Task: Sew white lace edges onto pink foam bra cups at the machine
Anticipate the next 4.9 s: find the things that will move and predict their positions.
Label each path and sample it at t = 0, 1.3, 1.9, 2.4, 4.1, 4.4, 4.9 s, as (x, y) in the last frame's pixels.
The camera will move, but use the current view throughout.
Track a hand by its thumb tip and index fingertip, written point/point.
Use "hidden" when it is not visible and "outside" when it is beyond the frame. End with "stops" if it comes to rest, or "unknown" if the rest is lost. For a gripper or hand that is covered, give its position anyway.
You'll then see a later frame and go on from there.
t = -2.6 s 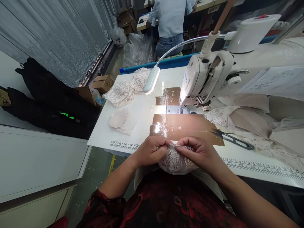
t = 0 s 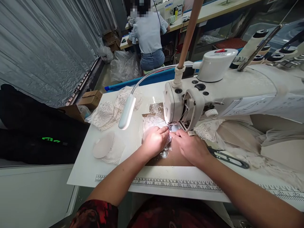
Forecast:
pink foam bra cup with white lace: (155, 130) (167, 162) (167, 156) (159, 145) (155, 143) (156, 145) (156, 145)
left hand: (168, 136)/(171, 134) (168, 152)/(173, 150) (168, 144)/(171, 134) (158, 141)/(168, 136) (167, 153)/(174, 149) (167, 148)/(172, 140) (164, 146)/(169, 138)

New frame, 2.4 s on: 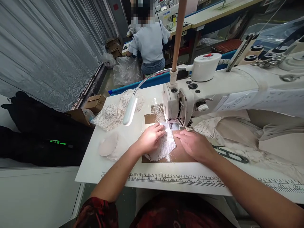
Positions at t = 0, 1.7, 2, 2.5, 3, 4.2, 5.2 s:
pink foam bra cup with white lace: (161, 143) (157, 141) (157, 143) (158, 143) (158, 139) (154, 127) (159, 141)
left hand: (160, 139)/(168, 134) (168, 150)/(175, 146) (168, 146)/(173, 138) (165, 144)/(170, 136) (163, 138)/(170, 131) (162, 132)/(170, 127) (169, 139)/(170, 135)

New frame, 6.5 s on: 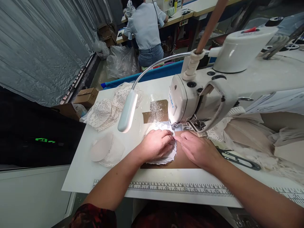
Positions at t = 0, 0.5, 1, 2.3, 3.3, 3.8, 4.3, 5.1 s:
pink foam bra cup with white lace: (161, 144) (160, 140) (160, 134) (157, 129) (157, 129) (157, 130) (157, 129) (156, 126)
left hand: (173, 145)/(173, 140) (173, 144)/(174, 133) (169, 141)/(173, 134) (170, 137)/(172, 130) (173, 143)/(175, 136) (170, 143)/(173, 138) (170, 141)/(174, 135) (170, 141)/(173, 138)
right hand: (184, 142)/(175, 138) (185, 139)/(176, 136) (183, 144)/(175, 142) (183, 138)/(173, 132) (184, 139)/(174, 134) (184, 143)/(174, 140) (182, 140)/(174, 135) (183, 141)/(174, 138)

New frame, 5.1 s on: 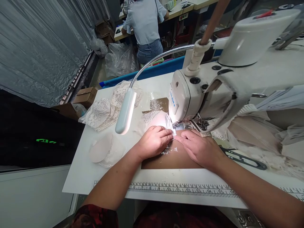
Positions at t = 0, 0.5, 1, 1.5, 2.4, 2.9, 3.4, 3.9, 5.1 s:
pink foam bra cup with white lace: (157, 125) (155, 123) (151, 115) (148, 120) (142, 116) stops
pink foam bra cup with white lace: (104, 149) (104, 149) (104, 149) (104, 149) (169, 161) (170, 159) (170, 155) (169, 155) (167, 150)
left hand: (171, 141)/(174, 137) (171, 137)/(174, 132) (165, 129)/(167, 123) (153, 129)/(150, 116) (164, 153)/(166, 139) (175, 144)/(173, 134) (163, 140)/(169, 133) (166, 131)/(166, 132) (173, 144)/(176, 131)
right hand: (185, 141)/(175, 137) (186, 138)/(175, 133) (186, 138)/(174, 133) (183, 139)/(174, 134) (187, 138)/(181, 139) (180, 147)/(178, 147) (180, 147)/(179, 148) (181, 144)/(178, 143) (182, 139)/(178, 134)

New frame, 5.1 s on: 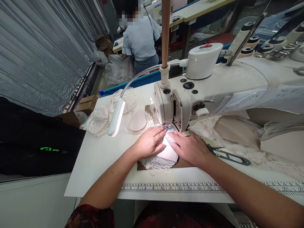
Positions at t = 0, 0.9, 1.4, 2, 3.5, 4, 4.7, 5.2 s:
pink foam bra cup with white lace: (161, 152) (159, 150) (160, 149) (160, 148) (155, 142) (154, 142) (156, 140) (154, 136)
left hand: (165, 146)/(168, 133) (170, 154)/(171, 141) (170, 152)/(169, 135) (169, 152)/(169, 140) (162, 145)/(169, 138) (159, 144)/(168, 138) (161, 142)/(168, 135) (160, 138)/(165, 130)
right hand: (173, 140)/(170, 136) (177, 139)/(169, 138) (178, 139)/(170, 137) (179, 137)/(173, 137) (177, 138)/(169, 135) (178, 140)/(169, 136) (177, 139)/(170, 136) (176, 140)/(167, 135)

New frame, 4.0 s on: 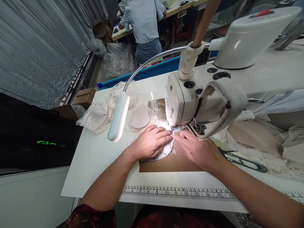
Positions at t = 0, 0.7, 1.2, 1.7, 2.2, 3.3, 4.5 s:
pink foam bra cup with white lace: (158, 141) (160, 139) (158, 135) stops
left hand: (164, 145)/(174, 139) (167, 142)/(174, 135) (166, 138)/(171, 129) (169, 147)/(173, 138) (167, 144)/(173, 137) (162, 144)/(172, 138) (164, 149)/(172, 143)
right hand: (186, 141)/(174, 136) (184, 139)/(175, 136) (182, 140)/(172, 135) (184, 140)/(174, 135) (184, 140)/(173, 135) (187, 144)/(173, 139) (188, 149)/(174, 146)

